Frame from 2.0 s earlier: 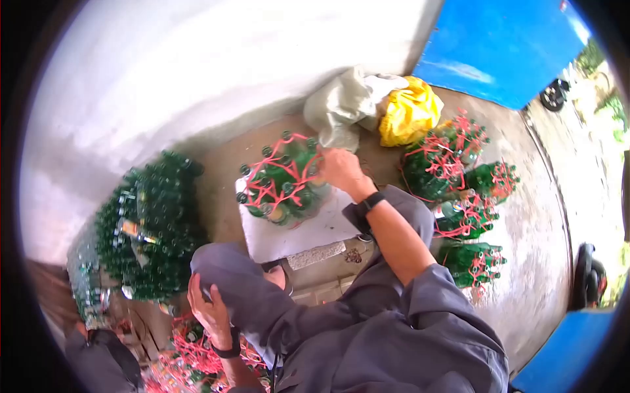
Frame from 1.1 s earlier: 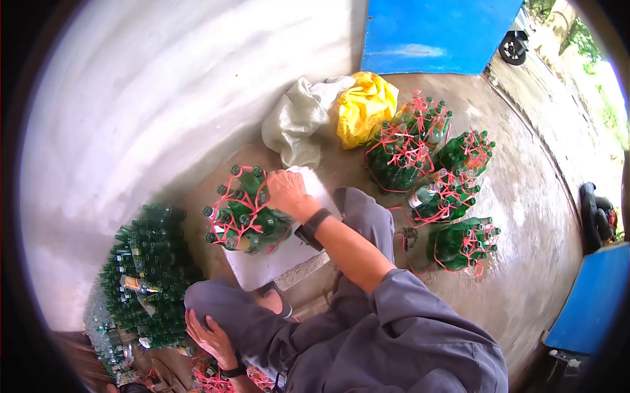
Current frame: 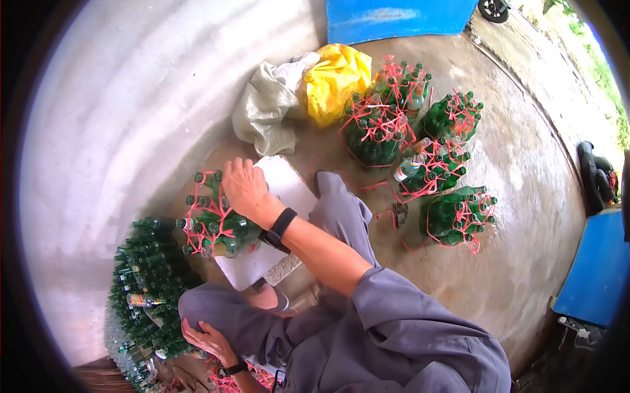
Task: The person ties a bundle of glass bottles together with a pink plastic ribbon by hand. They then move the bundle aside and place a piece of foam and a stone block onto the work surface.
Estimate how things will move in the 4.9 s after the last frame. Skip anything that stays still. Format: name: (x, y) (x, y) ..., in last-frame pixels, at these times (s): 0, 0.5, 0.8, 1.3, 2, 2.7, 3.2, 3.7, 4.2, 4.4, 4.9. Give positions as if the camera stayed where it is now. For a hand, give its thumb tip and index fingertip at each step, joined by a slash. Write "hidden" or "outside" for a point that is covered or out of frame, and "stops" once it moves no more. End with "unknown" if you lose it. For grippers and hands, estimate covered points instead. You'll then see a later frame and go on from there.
short pink plastic ribbon: (375, 186) (375, 186) (375, 186) (375, 186) (363, 182) (364, 193) (412, 182) (453, 191) (423, 192) (413, 203) (434, 199)
left hand: (198, 325)/(183, 319) (198, 324)/(184, 319) (197, 324)/(183, 319) (205, 333)/(192, 329) (200, 324)/(185, 324) (198, 324)/(179, 325) (200, 323)/(182, 324) (197, 323)/(184, 319) (200, 329)/(187, 324) (199, 330)/(185, 325) unknown
right hand: (234, 184)/(233, 173) (384, 175)/(386, 175) (361, 222)/(360, 218) (349, 219)/(347, 212) (365, 187)/(365, 176) (364, 203)/(364, 199) (418, 182)/(420, 173) (468, 184)/(471, 178) (430, 198)/(431, 195) (412, 217)/(412, 214) (435, 202)/(440, 197)

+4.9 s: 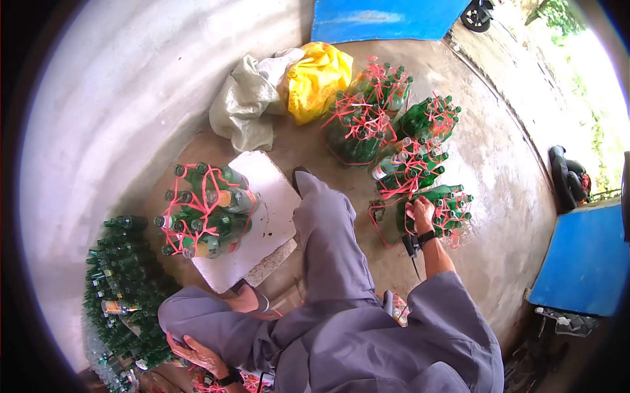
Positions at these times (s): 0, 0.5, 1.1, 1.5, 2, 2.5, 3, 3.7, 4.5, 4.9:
short pink plastic ribbon: (413, 196) (411, 189) (465, 165) (469, 143) (428, 130) (392, 157) (404, 159) (395, 227) hidden hidden
right hand: (415, 199)/(419, 195) (415, 189)/(412, 191) (463, 167)/(456, 168) (474, 143)/(462, 145) (435, 129)/(429, 135) (392, 163)/(393, 169) (403, 174)/(403, 177) (390, 222)/(390, 227) (371, 231)/(370, 234) (358, 207)/(355, 212)

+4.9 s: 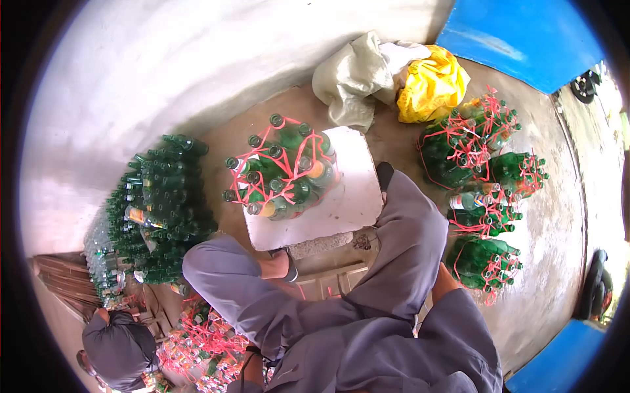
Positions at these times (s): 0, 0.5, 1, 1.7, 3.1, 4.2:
left hand: (239, 285)/(239, 277) (237, 290)/(237, 284) (245, 272)/(247, 266) (199, 302)/(202, 297) (304, 313)/(301, 295) (305, 248)/(303, 245)
right hand: (425, 227)/(420, 230) (435, 217)/(430, 220) (454, 228)/(450, 231) (456, 221)/(452, 224) (397, 260)/(394, 257) (429, 214)/(429, 210)

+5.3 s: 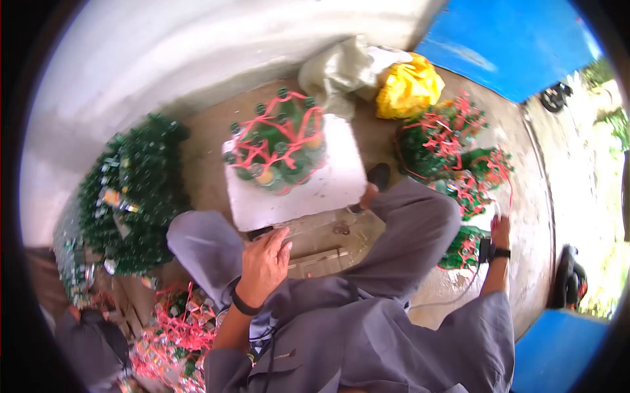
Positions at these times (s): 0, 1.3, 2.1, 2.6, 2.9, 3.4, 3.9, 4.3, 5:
long pink plastic ribbon: hidden (173, 296) (77, 284) (244, 278) (234, 270) (241, 279) (203, 286) (223, 253) (268, 254)
left hand: (285, 244)/(284, 229) (190, 295)/(187, 294) (98, 295)/(98, 287) (242, 289)/(240, 281) (203, 302)/(202, 295) (171, 326)/(173, 326) (137, 316)/(139, 316) (161, 279)/(163, 260) (206, 209)/(227, 214)
right hand: (496, 213)/(498, 214) (364, 167)/(362, 161) (277, 221)/(277, 218) (232, 230)/(224, 238) (337, 144)/(324, 146) (458, 119)/(452, 116) (450, 122)/(443, 115) (384, 132)/(373, 130) (308, 257)/(303, 253)

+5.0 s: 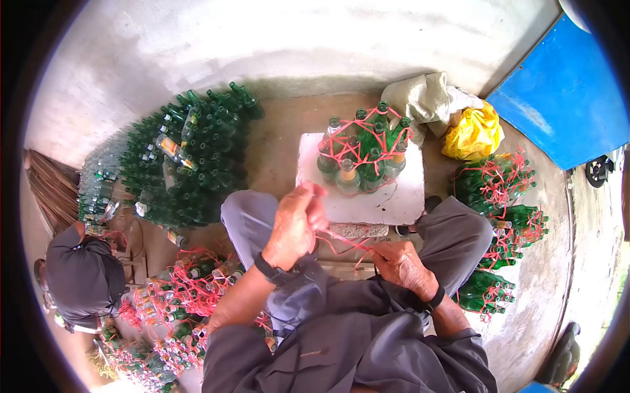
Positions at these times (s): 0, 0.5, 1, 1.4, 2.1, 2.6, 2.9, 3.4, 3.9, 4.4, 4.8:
long pink plastic ribbon: (345, 241) (341, 241) (364, 251) (377, 243) (369, 238) (374, 235) (375, 237) (377, 235) (372, 204) (375, 181) (370, 181)
left hand: (305, 182)/(321, 193) (301, 180)/(306, 188) (369, 225)/(368, 229) (373, 231)/(377, 231) (361, 223)/(364, 225) (369, 225)/(371, 226) (368, 228)/(370, 229) (369, 230)/(371, 231) (369, 198)/(371, 195) (375, 180)/(373, 173) (365, 175)/(367, 170)
right hand: (374, 255)/(372, 250) (379, 258)/(384, 261) (379, 225)/(366, 227) (382, 213)/(376, 226) (420, 141)/(411, 150) (410, 132)/(407, 140) (410, 133)/(412, 137) (415, 134)/(413, 136) (421, 134)/(417, 136) (389, 178)/(384, 176) (382, 187)/(378, 183)

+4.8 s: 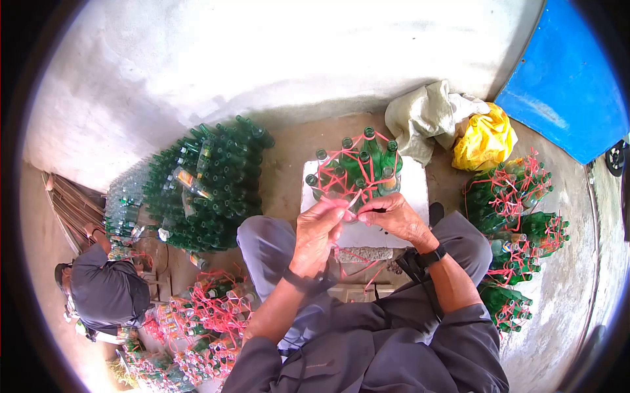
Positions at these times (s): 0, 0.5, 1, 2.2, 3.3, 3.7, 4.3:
long pink plastic ribbon: (348, 214) (353, 246) (362, 254) (354, 260) (360, 254) stops
left hand: (340, 209)/(343, 204) (353, 217)/(358, 211) (356, 223)/(358, 216) (343, 220)/(348, 225) (358, 226)/(357, 212) (359, 229)/(358, 225) (355, 228)/(354, 222)
right hand: (361, 219)/(358, 215) (359, 214)/(353, 214) (366, 210)/(365, 220) (355, 231)/(351, 225) (363, 223)/(361, 224) (361, 228)/(361, 230) (362, 232)/(364, 228)

